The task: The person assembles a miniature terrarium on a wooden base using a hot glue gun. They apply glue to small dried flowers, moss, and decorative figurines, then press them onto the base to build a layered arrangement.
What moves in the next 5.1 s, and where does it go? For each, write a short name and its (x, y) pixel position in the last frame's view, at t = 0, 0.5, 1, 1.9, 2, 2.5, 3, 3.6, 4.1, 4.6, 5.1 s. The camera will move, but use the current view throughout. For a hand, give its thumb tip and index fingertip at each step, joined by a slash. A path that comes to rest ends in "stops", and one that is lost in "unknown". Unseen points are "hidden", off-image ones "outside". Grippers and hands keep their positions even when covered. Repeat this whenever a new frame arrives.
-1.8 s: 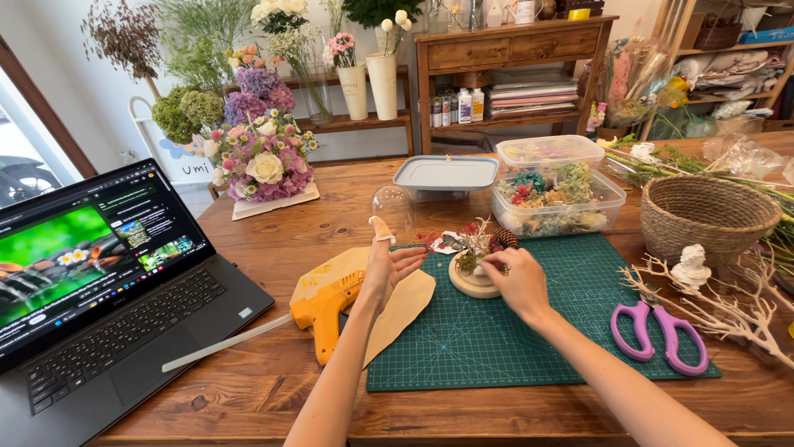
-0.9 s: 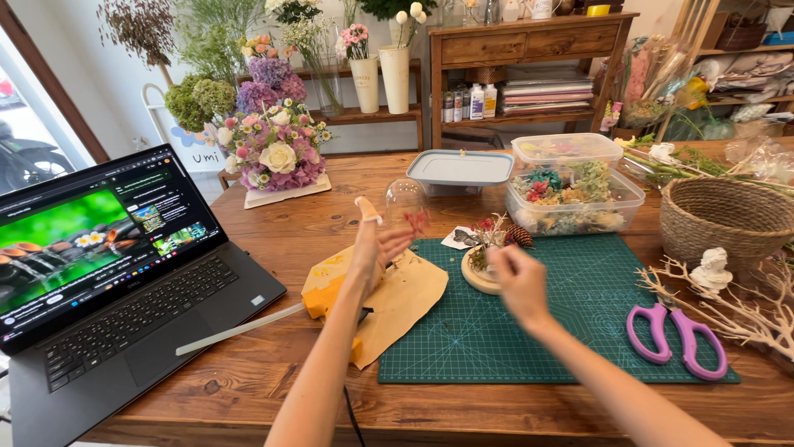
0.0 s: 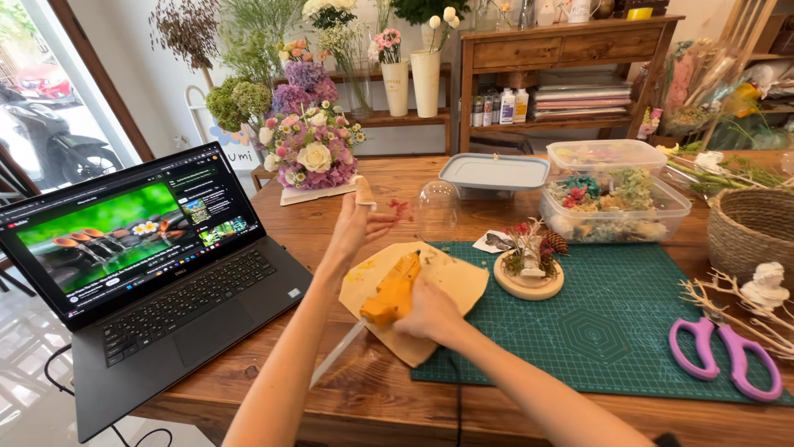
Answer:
orange hot glue gun: (392, 293) (423, 279) (452, 283) (492, 275) (491, 273) (493, 272) (494, 269) (491, 270) (488, 271) (468, 272) (420, 293)
red dried flower sprig: (399, 210) (381, 223) (376, 253) (411, 244) (411, 245) (417, 248) (415, 249) (413, 241) (406, 239) (396, 211) (347, 209)
brown paper sheet: (417, 293) (435, 300) (426, 298) stops
left hand: (362, 190)/(367, 194) (343, 214)/(351, 219) (331, 248)/(346, 254) (371, 238)/(379, 242) (372, 240)/(380, 243) (374, 238)/(386, 243) (368, 231)/(386, 243) (366, 226)/(382, 237) (358, 223)/(377, 235) (338, 210)/(365, 214) (290, 228)/(321, 227)
right hand: (393, 334)/(414, 296) (433, 316)/(432, 287) (444, 309)/(450, 297) (477, 287)/(467, 294) (474, 287)/(465, 295) (475, 284)/(466, 294) (475, 280)/(466, 290) (474, 285)/(466, 296) (469, 289)/(462, 297) (452, 288)/(449, 304) (420, 322)/(438, 304)

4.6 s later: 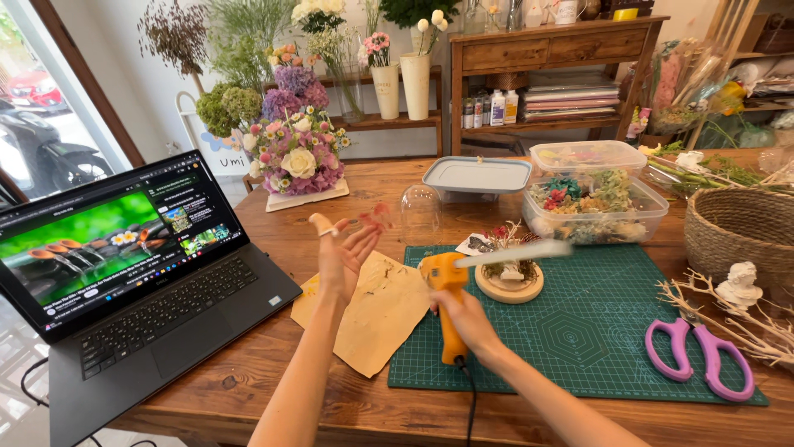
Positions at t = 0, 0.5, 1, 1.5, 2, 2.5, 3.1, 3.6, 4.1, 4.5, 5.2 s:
orange hot glue gun: (447, 278) (399, 300) (383, 308) stops
red dried flower sprig: (376, 217) (326, 216) (365, 210) (494, 247) (497, 257) (498, 263) (496, 265) stops
left hand: (316, 218)/(345, 221) (269, 236)/(301, 235) (299, 193)/(331, 207) (434, 231)/(458, 241) (455, 238)/(468, 243) (469, 242)/(475, 249) (479, 241)/(481, 249) (455, 244)/(467, 252) (464, 249)/(478, 253) (467, 251)/(479, 254) (448, 248)/(462, 257)
right hand: (431, 294)/(430, 311) (400, 329)/(420, 310) (385, 335)/(408, 301) (523, 308)/(522, 309) (517, 314)/(517, 317) (524, 275)/(516, 268) (495, 276)/(499, 267) (504, 271)/(507, 270) (506, 270)/(508, 269) (509, 270)/(511, 271) (543, 268)/(534, 268)

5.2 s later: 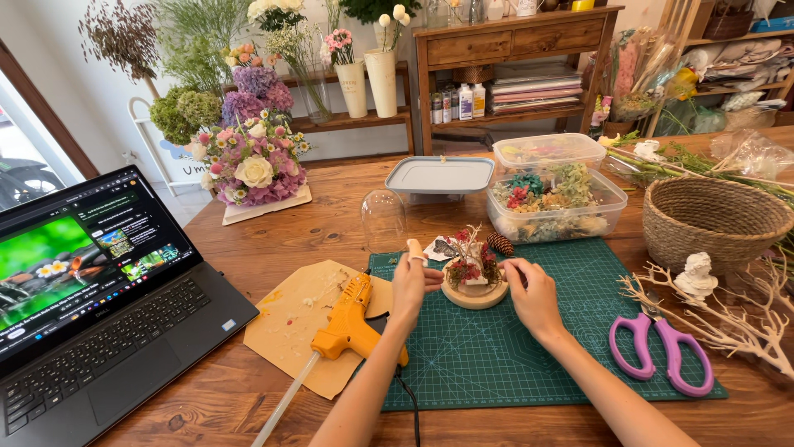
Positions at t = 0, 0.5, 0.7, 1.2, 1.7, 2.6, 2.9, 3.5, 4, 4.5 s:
left hand: (412, 252)/(427, 259) (389, 243)/(405, 247) (401, 241)/(409, 243) (417, 249)/(434, 260) (437, 260)/(451, 264) (433, 256)/(449, 262) (430, 250)/(447, 259) stops
right hand: (506, 266)/(498, 266) (519, 277)/(516, 277) (488, 288)/(487, 284) (468, 273)/(468, 269) (470, 274)/(476, 275) (471, 277)/(474, 274) (471, 273)/(475, 272) (475, 272)/(477, 270) (483, 260)/(483, 258) (548, 247)/(545, 244)

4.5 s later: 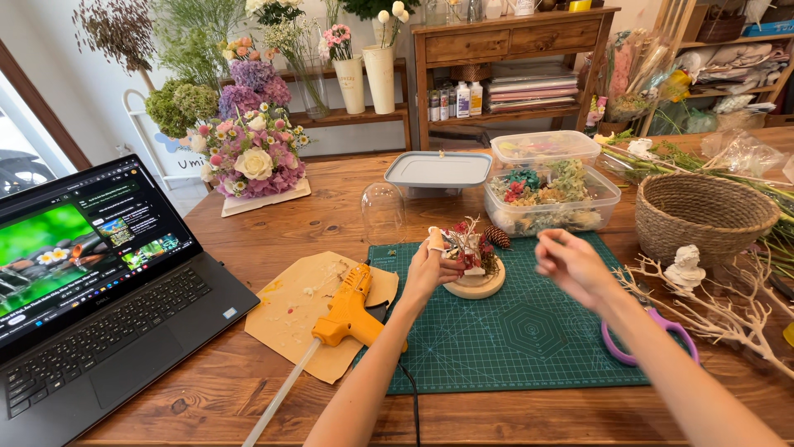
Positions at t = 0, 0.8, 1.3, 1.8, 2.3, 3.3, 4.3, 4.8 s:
left hand: (434, 240)/(448, 247) (420, 244)/(435, 251) (418, 245)/(434, 254) (409, 246)/(426, 258) (431, 252)/(444, 260) (432, 250)/(443, 259) (420, 245)/(435, 259) (435, 252)/(445, 260)
right hand: (546, 240)/(543, 236) (546, 281)/(542, 281) (531, 285)/(530, 282) (473, 280)/(471, 275) (468, 273)/(470, 271) (467, 276)/(476, 274) (472, 293)/(472, 290) (465, 298)/(469, 288)

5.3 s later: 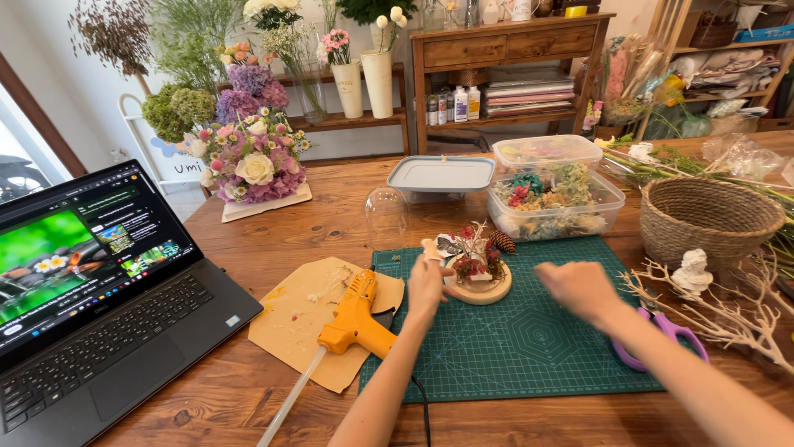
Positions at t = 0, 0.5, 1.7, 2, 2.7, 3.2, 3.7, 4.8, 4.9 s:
left hand: (432, 255)/(443, 262) (423, 264)/(432, 269) (404, 239)/(414, 243) (417, 236)/(423, 238) (427, 252)/(428, 266) (453, 159)/(454, 166) (528, 121)/(529, 135) (651, 171)/(643, 187) (643, 163)/(635, 185)
right hand: (540, 278)/(545, 278) (531, 271)/(518, 240) (548, 264)/(541, 263) (534, 289)/(535, 272) (522, 268)/(523, 242) (634, 209)/(626, 198) (671, 235)/(664, 225) (710, 217)/(704, 220) (715, 217)/(710, 220)

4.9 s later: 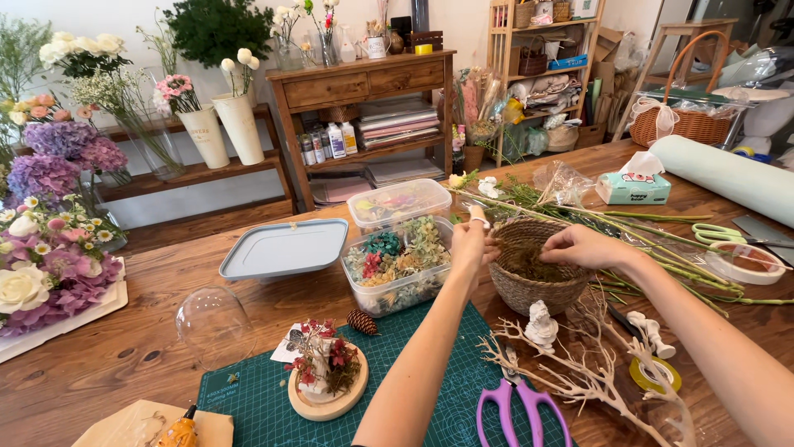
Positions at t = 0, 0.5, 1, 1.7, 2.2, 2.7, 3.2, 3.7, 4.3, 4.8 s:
small clump of green moss: hidden (539, 252) (539, 247) (534, 241) (528, 229) (531, 236) (487, 235) (366, 218) (278, 348) (314, 373)
left hand: (477, 211)/(478, 228) (514, 212)/(513, 225) (513, 216)/(505, 222) (521, 209)/(502, 217) (492, 205)/(495, 210) (501, 201)/(508, 213) (454, 210)/(450, 220) (322, 200)/(343, 205) (228, 334)/(249, 330) (277, 372)/(292, 365)
right hand: (543, 259)/(540, 261) (547, 253)/(545, 254) (544, 250)/(547, 252) (541, 256)/(544, 263) (554, 240)/(549, 241) (542, 243)/(535, 240) (557, 244)/(544, 246) (540, 234)/(534, 248) (391, 341)/(391, 350) (382, 381)/(388, 401)

